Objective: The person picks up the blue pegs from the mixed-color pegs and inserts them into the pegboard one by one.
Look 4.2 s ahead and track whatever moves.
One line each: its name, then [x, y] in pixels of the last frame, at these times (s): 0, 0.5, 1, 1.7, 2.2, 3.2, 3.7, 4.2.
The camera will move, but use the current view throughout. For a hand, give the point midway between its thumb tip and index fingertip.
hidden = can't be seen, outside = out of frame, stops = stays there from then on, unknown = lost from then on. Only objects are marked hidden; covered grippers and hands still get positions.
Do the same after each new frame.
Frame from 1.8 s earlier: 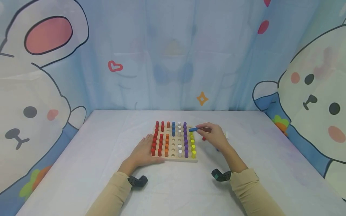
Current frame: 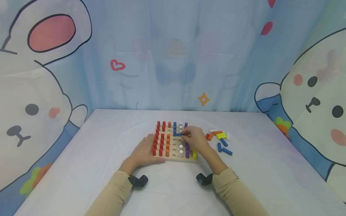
right hand: [190, 135] [187, 137] [186, 137] [185, 138] [185, 137] [184, 138] [185, 135] [193, 131]

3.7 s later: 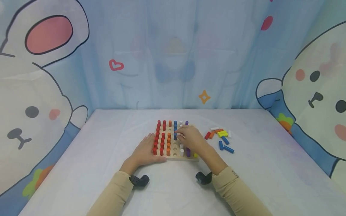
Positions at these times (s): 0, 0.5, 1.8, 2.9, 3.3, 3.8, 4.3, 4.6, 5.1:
right hand: [186, 134] [194, 129] [222, 130] [228, 141] [226, 143] stops

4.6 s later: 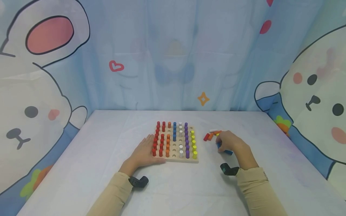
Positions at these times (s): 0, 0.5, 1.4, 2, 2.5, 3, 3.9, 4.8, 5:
blue wooden peg: [218, 146] [218, 145] [210, 137] [207, 135] [205, 132] [201, 131] [187, 132] [175, 142] [175, 143]
right hand: [225, 147] [223, 146] [216, 137] [215, 136] [215, 130] [212, 128] [197, 132] [184, 139] [184, 140]

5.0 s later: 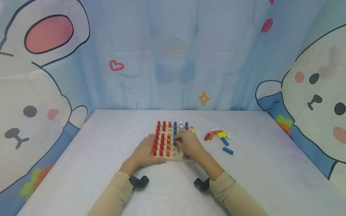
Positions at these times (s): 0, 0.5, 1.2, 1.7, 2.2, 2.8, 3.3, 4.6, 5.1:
right hand: [184, 140] [183, 141] [183, 140] [190, 135] [202, 129] [218, 123] [229, 125] [234, 140] [232, 139]

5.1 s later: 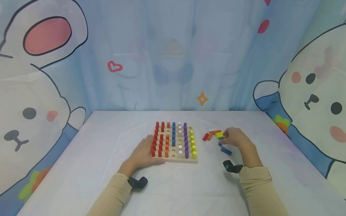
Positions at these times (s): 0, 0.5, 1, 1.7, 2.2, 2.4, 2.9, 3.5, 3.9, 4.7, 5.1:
blue wooden peg: [221, 142] [221, 141] [220, 141] [219, 140] [218, 139] [218, 139] [214, 138] [212, 137] [209, 136] [197, 136] [189, 137]
right hand: [230, 139] [228, 142] [227, 141] [225, 143] [224, 142] [223, 142] [220, 140] [217, 138] [214, 137] [202, 138] [200, 136]

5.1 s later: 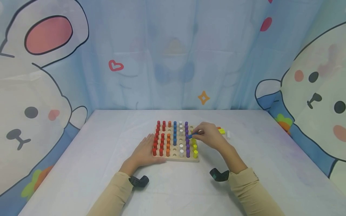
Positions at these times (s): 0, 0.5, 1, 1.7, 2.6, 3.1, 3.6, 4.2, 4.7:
blue wooden peg: [190, 136] [183, 138] [177, 143] [175, 149] stops
right hand: [201, 135] [193, 135] [187, 142] [183, 147] [182, 148] [185, 143] [197, 134] [218, 127] [225, 126]

